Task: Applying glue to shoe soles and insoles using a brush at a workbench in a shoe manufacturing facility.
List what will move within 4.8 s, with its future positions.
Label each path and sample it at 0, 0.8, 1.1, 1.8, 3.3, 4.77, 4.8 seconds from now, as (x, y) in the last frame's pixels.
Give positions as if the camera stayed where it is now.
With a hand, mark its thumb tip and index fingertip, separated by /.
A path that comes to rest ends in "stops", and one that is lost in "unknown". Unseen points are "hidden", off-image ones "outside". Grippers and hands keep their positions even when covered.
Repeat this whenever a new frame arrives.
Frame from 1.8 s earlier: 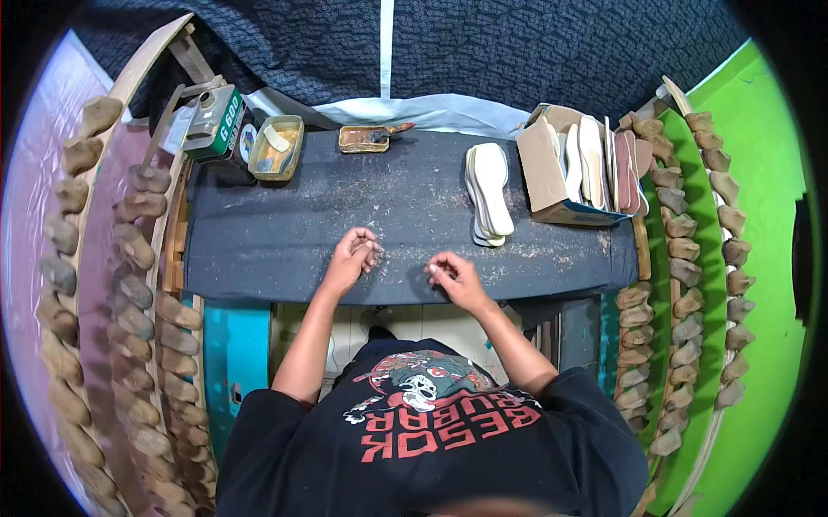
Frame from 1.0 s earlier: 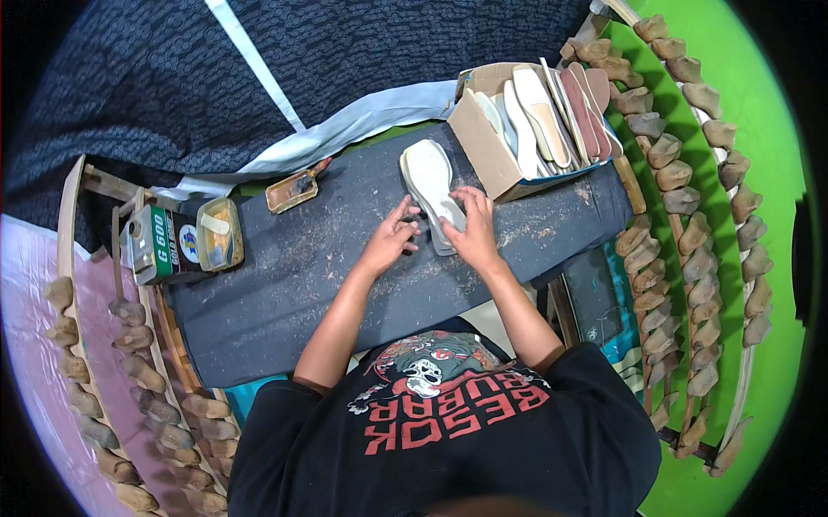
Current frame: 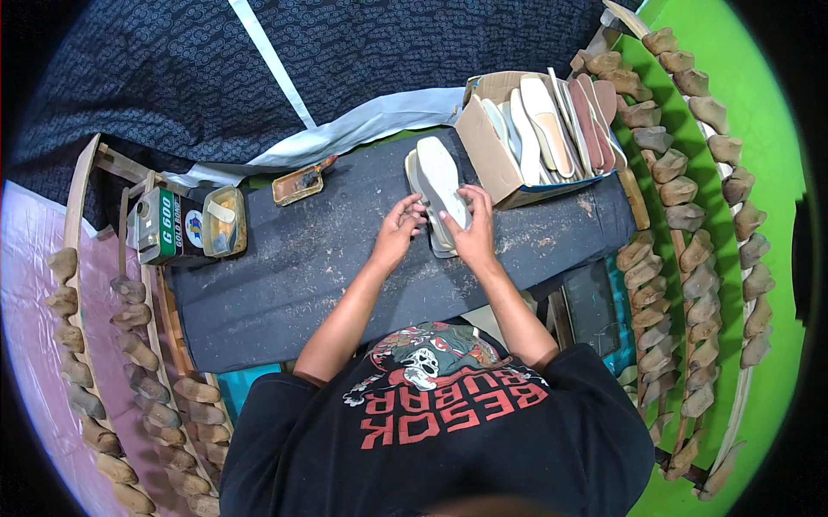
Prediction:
white insole with pink underside: (444, 184) (426, 221) (404, 241) (328, 265) (331, 240) (324, 249) (324, 247)
glue brush with red handle: (320, 169) (320, 169) (320, 169) (325, 169) (284, 181) (289, 285) (288, 279)
left hand: (418, 213)/(418, 196) (412, 210)/(422, 194) (384, 231)/(401, 219) (304, 259)/(334, 247) (311, 238)/(340, 226) (304, 247)/(327, 229) (303, 247)/(327, 228)
right hand: (447, 215)/(462, 191) (461, 218)/(472, 205) (428, 233)/(429, 214) (332, 172)/(340, 173) (313, 171)/(310, 162) (331, 276)/(318, 268) (330, 276)/(317, 268)

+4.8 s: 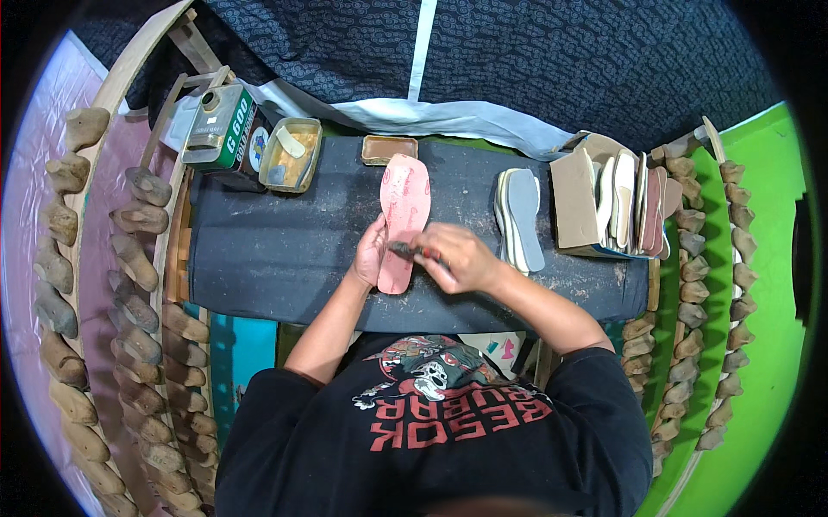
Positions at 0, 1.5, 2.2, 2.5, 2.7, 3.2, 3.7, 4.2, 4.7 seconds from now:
white insole with pink underside: (402, 222) (393, 223) (383, 229) (378, 228) (386, 223) (394, 216) (392, 220) (404, 225) (414, 228)
glue brush with red handle: (414, 251) (426, 169) (407, 136) (406, 135) (421, 122) (417, 210) (407, 206) (415, 178) (432, 167)
left hand: (380, 213)/(409, 204) (369, 210)/(404, 209) (358, 219)/(394, 213) (354, 218)/(388, 212) (360, 212)/(396, 206) (369, 204)/(406, 204) (369, 206)/(407, 206) (379, 213)/(416, 213) (394, 215)/(431, 220)
right hand: (424, 258)/(417, 245) (436, 176)/(432, 166) (412, 132)/(412, 128) (413, 132)/(412, 127) (434, 119)/(432, 115) (435, 220)/(422, 206) (428, 212)/(420, 203) (438, 187)/(425, 175) (452, 179)/(438, 165)

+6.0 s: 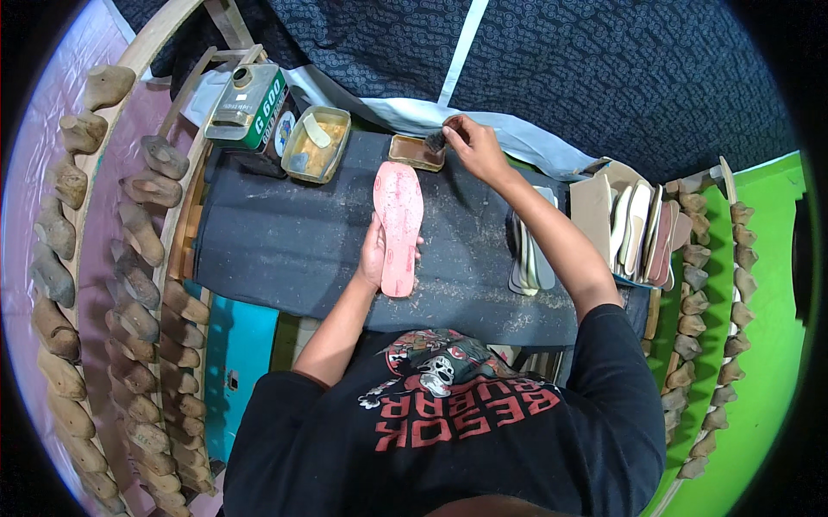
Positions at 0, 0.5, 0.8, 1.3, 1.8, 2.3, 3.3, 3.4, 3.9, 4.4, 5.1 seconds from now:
white insole with pink underside: (400, 227) (392, 226) (409, 221) (416, 218) (411, 227) (417, 230) (437, 233) (436, 233) (436, 235) (429, 224) (415, 224)
glue brush with red handle: (444, 136) (435, 131) (463, 132) (425, 235) (420, 224) (435, 193) (482, 166) (475, 180) (480, 176) (465, 207) (460, 179)
left hand: (372, 215)/(410, 214) (365, 214)/(400, 209) (386, 207)/(419, 203) (391, 204)/(423, 198) (390, 211)/(425, 210) (396, 216)/(431, 218) (414, 212)/(453, 224) (413, 213)/(452, 223) (412, 213)/(452, 224) (403, 205)/(443, 209) (388, 206)/(427, 212)
right hand: (447, 131)/(446, 128) (440, 126)/(443, 126) (472, 125)/(466, 125) (429, 240)/(426, 231) (432, 233)/(427, 223) (446, 203)/(442, 190) (488, 177)/(489, 166) (486, 188)/(486, 177) (486, 188)/(487, 178) (475, 213)/(475, 204) (468, 180)/(468, 169)

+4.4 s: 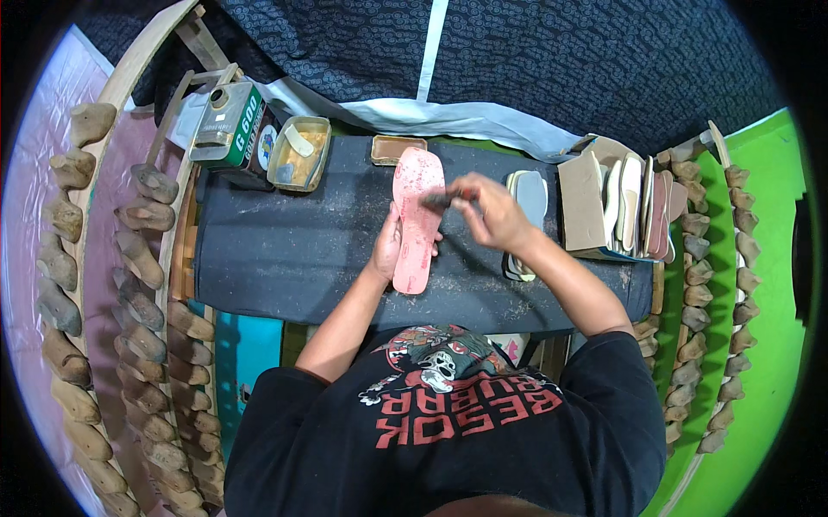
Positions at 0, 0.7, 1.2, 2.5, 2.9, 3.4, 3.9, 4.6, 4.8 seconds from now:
white insole with pink underside: (417, 220) (404, 221) (376, 214) (413, 158) (401, 161) (397, 159) (406, 154) (410, 165) (423, 173)
glue brush with red handle: (446, 199) (442, 171) (424, 146) (440, 169) (424, 214) (433, 229) (441, 205) (454, 202) (465, 177)
left hand: (389, 203)/(429, 204) (375, 206)/(415, 208) (348, 203)/(379, 185) (386, 147)/(419, 134) (375, 150)/(412, 139) (370, 147)/(408, 136) (378, 148)/(415, 139) (384, 157)/(421, 152) (399, 162)/(427, 152)
right hand: (457, 203)/(456, 194) (448, 171)/(448, 161) (426, 143)/(426, 135) (444, 179)/(439, 162) (432, 219)/(429, 205) (441, 227)/(438, 215) (444, 208)/(442, 196) (457, 208)/(454, 197) (462, 187)/(462, 173)

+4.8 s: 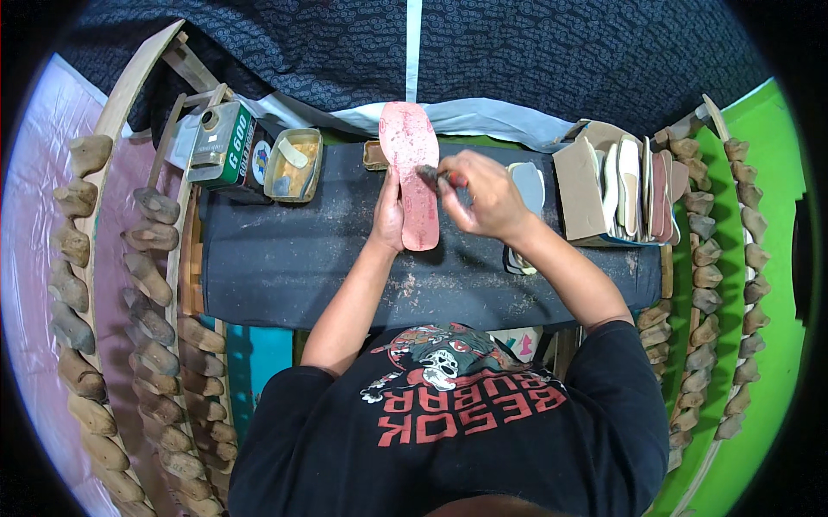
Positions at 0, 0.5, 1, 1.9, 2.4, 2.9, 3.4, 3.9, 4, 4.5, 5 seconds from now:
white insole with pink underside: (414, 174) (415, 175) (408, 174) (415, 206) (367, 222) (367, 230) (392, 228) (409, 223) (414, 236) (439, 296) (397, 299)
glue brush with red handle: (437, 176) (447, 172) (440, 208) (446, 171) (439, 164) (413, 153) (419, 148) stops
left hand: (389, 165)/(417, 153) (391, 168)/(418, 156) (382, 168)/(419, 161) (394, 198)/(424, 190) (343, 217)/(371, 204) (345, 225)/(372, 213) (374, 219)/(404, 212) (387, 218)/(403, 202) (395, 232)/(410, 218) (421, 294)/(429, 281) (373, 356)/(354, 330)
right hand: (448, 185)/(446, 172) (451, 185)/(447, 173) (445, 216)/(439, 200) (450, 172)/(447, 162) (438, 164)/(438, 159) (433, 144)/(432, 149) (449, 229)/(441, 230) (454, 230)/(431, 229) (466, 215)/(437, 212) (461, 226)/(422, 233) (426, 227)/(396, 227)

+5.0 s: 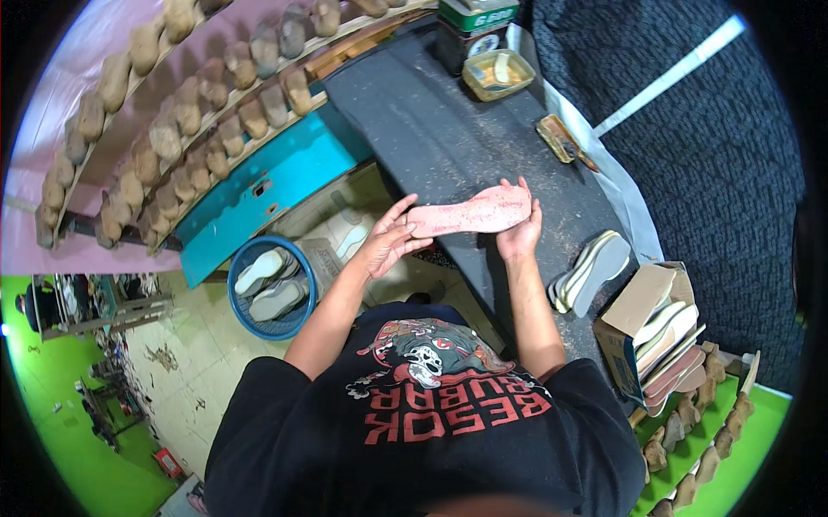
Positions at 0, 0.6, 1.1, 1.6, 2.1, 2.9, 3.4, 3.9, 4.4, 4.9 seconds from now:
white insole with pink underside: (470, 215) (336, 249) (284, 261) (299, 284) (286, 275) (290, 301) (297, 303) (286, 304) (289, 307) (293, 307)
left hand: (413, 224)/(417, 198) (296, 279)/(289, 246) (259, 298)/(259, 283) (269, 318)/(275, 318) (251, 301)/(259, 301) (260, 313)/(271, 317) (271, 311)/(275, 321) (275, 322)/(265, 308) (276, 321)/(269, 307) (283, 316)/(283, 304)
right hand: (536, 199)/(518, 177) (397, 230)/(383, 207) (320, 229)/(310, 220) (328, 249)/(328, 259) (318, 246)/(320, 252) (314, 284)/(326, 291) (312, 295)/(323, 297) (311, 308)/(305, 296) (312, 302)/(309, 297) (312, 301)/(306, 295)

